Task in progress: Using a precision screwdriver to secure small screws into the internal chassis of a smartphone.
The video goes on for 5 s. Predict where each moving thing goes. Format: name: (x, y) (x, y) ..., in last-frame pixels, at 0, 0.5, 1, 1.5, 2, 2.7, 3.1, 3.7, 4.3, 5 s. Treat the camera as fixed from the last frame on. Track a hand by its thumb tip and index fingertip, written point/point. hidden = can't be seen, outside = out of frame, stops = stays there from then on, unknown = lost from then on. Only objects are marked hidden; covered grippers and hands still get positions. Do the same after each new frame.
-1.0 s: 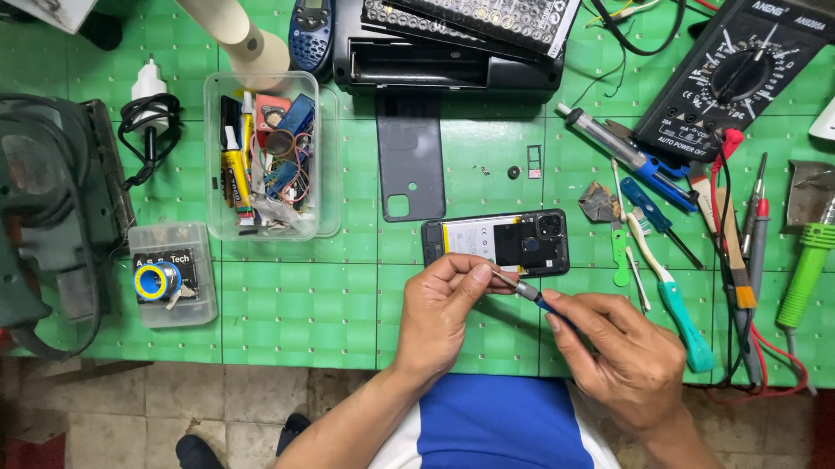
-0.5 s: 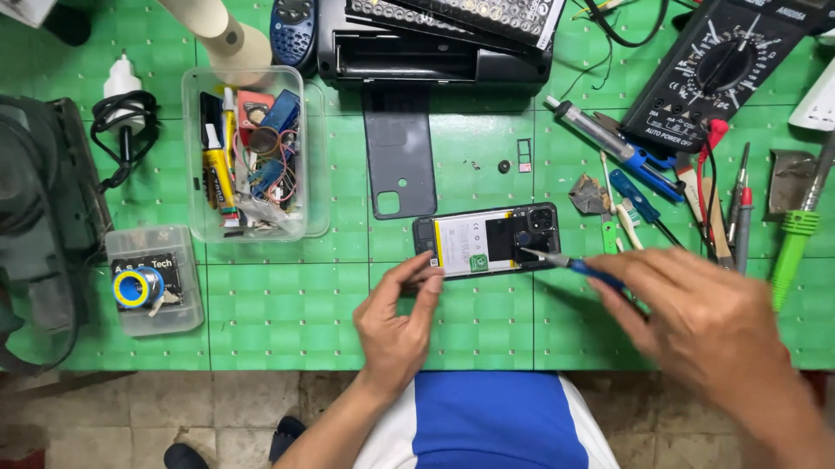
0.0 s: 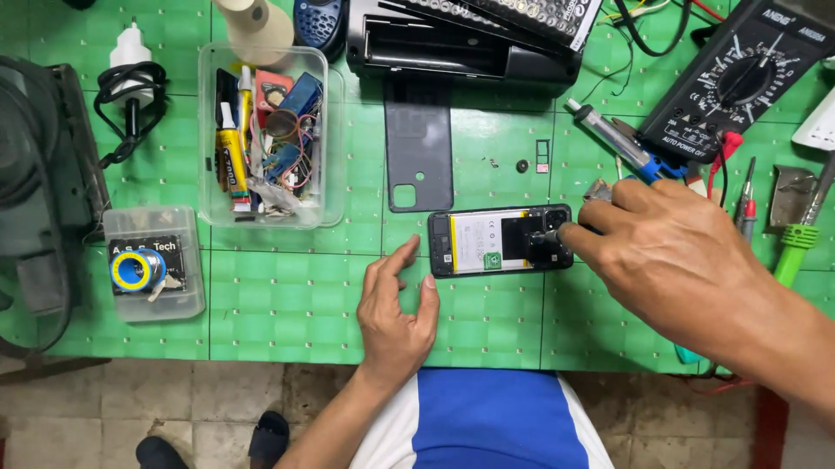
blue precision screwdriver: (564, 234) (556, 232) (548, 235) (540, 238) (541, 236) (539, 238) hidden hidden (567, 193) (542, 175)
right hand: (620, 234)/(609, 253) (612, 225)/(604, 252) (596, 226)/(565, 226) (564, 222)/(589, 258) (615, 220)/(595, 240) (583, 227)/(588, 251) (602, 225)/(576, 232) (593, 233)/(570, 239) (558, 198)/(561, 182) (544, 172)/(538, 164)

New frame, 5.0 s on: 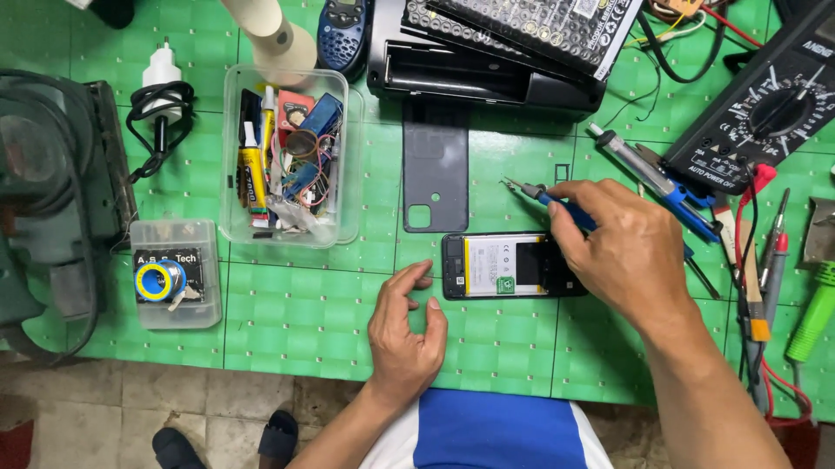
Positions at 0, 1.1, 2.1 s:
blue precision screwdriver: (556, 205) (546, 338) (531, 340)
left hand: (430, 302)/(425, 266) (458, 306)/(466, 284) (475, 294)/(480, 295)
right hand: (558, 202)/(552, 193) (541, 341)/(544, 320) (528, 347)/(532, 327)

